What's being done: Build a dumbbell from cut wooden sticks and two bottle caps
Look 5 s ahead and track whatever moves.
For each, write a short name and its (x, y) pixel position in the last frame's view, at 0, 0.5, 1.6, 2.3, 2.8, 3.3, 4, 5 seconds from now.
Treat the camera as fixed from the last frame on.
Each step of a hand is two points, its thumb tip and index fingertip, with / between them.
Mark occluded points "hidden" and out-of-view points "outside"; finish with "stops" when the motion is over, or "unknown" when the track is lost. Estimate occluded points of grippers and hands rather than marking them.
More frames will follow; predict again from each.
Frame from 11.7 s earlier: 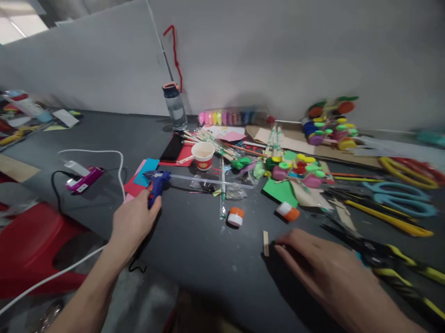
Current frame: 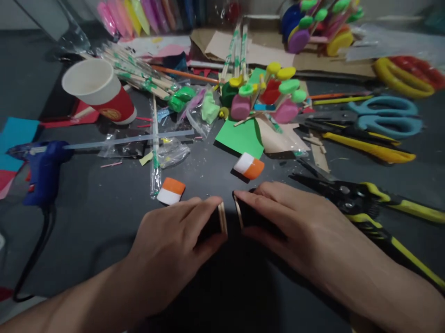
single short wooden stick: (238, 212) (228, 209) (225, 210) stops
left hand: (219, 226)/(221, 202) (222, 223)/(222, 203) (223, 223)/(223, 204) (219, 222)/(223, 204) (222, 222)/(224, 204) (218, 224)/(222, 201) (206, 220)/(222, 198) (216, 216)/(224, 206)
right hand: (248, 222)/(237, 203) (237, 215)/(228, 204) (238, 211)/(231, 213) (238, 212)/(232, 210) (238, 215)/(235, 216) (236, 214)/(229, 205) (224, 215)/(225, 212) (234, 215)/(245, 239)

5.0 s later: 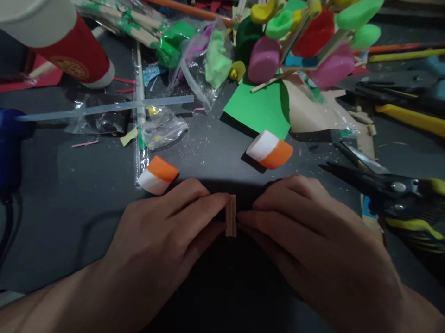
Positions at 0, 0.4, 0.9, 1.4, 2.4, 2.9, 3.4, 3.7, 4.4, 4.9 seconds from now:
pair of short wooden sticks: (229, 216) (229, 216) (229, 216) (232, 220) (237, 224) (237, 223) (239, 225) (239, 224) (242, 227) (257, 211)
single short wooden stick: (234, 216) (234, 216) (234, 216) (237, 219) (239, 218) (238, 218) (240, 219) (239, 218) (244, 221) (260, 207)
left hand: (221, 216)/(232, 203) (220, 214)/(232, 205) (217, 216)/(228, 212) (218, 219)/(226, 211) (219, 217)/(218, 225) (220, 216)/(216, 227) (220, 219)/(223, 220) (221, 219)/(220, 224) (220, 233)/(227, 224) (173, 186)/(153, 135)
right hand: (245, 216)/(255, 244) (242, 218)/(248, 240) (242, 219)/(245, 242) (250, 224)/(257, 233) (260, 217)/(257, 239) (260, 222)/(254, 240) (259, 217)/(258, 231) (257, 215)/(258, 233) (265, 223)/(266, 221) (289, 211)/(284, 211)

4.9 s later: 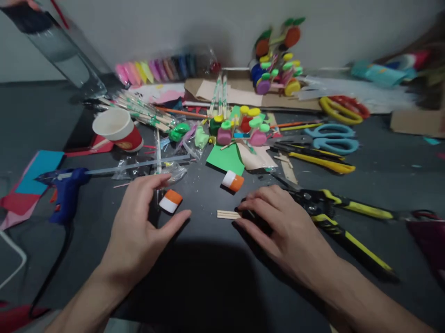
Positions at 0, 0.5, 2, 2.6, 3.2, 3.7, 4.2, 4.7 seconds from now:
orange and white joined bottle caps: (170, 201) (168, 202) (197, 203) (202, 210) (177, 230) hidden (11, 246) (165, 219)
left hand: (181, 205)/(171, 178) (175, 204)/(176, 191) (202, 215)/(196, 188) (204, 219)/(204, 196) (188, 230)/(191, 214) unknown
right hand: (243, 212)/(242, 213) (275, 187)/(273, 196) (253, 207)/(251, 191) (237, 214)/(233, 212) (245, 212)/(233, 199) (65, 200)/(90, 199) (43, 192)/(67, 206) (148, 211)/(162, 203)

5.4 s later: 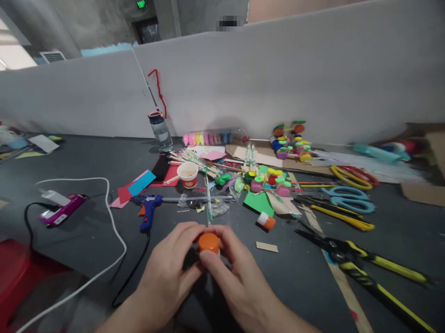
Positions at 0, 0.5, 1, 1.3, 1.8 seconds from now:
blue hot glue gun: (149, 205) (149, 205) (149, 203) (150, 195) (326, 168)
orange and white joined bottle caps: (209, 246) (144, 257) (118, 275) (116, 331) (213, 251)
left hand: (206, 256)/(211, 232) (137, 261)/(137, 243) (120, 277)/(114, 262) (123, 327)/(113, 292) (222, 272)/(216, 237)
right hand: (203, 249)/(198, 237) (151, 214)/(150, 224) (144, 214)/(151, 209) (149, 215)/(153, 212) (302, 206)/(318, 212)

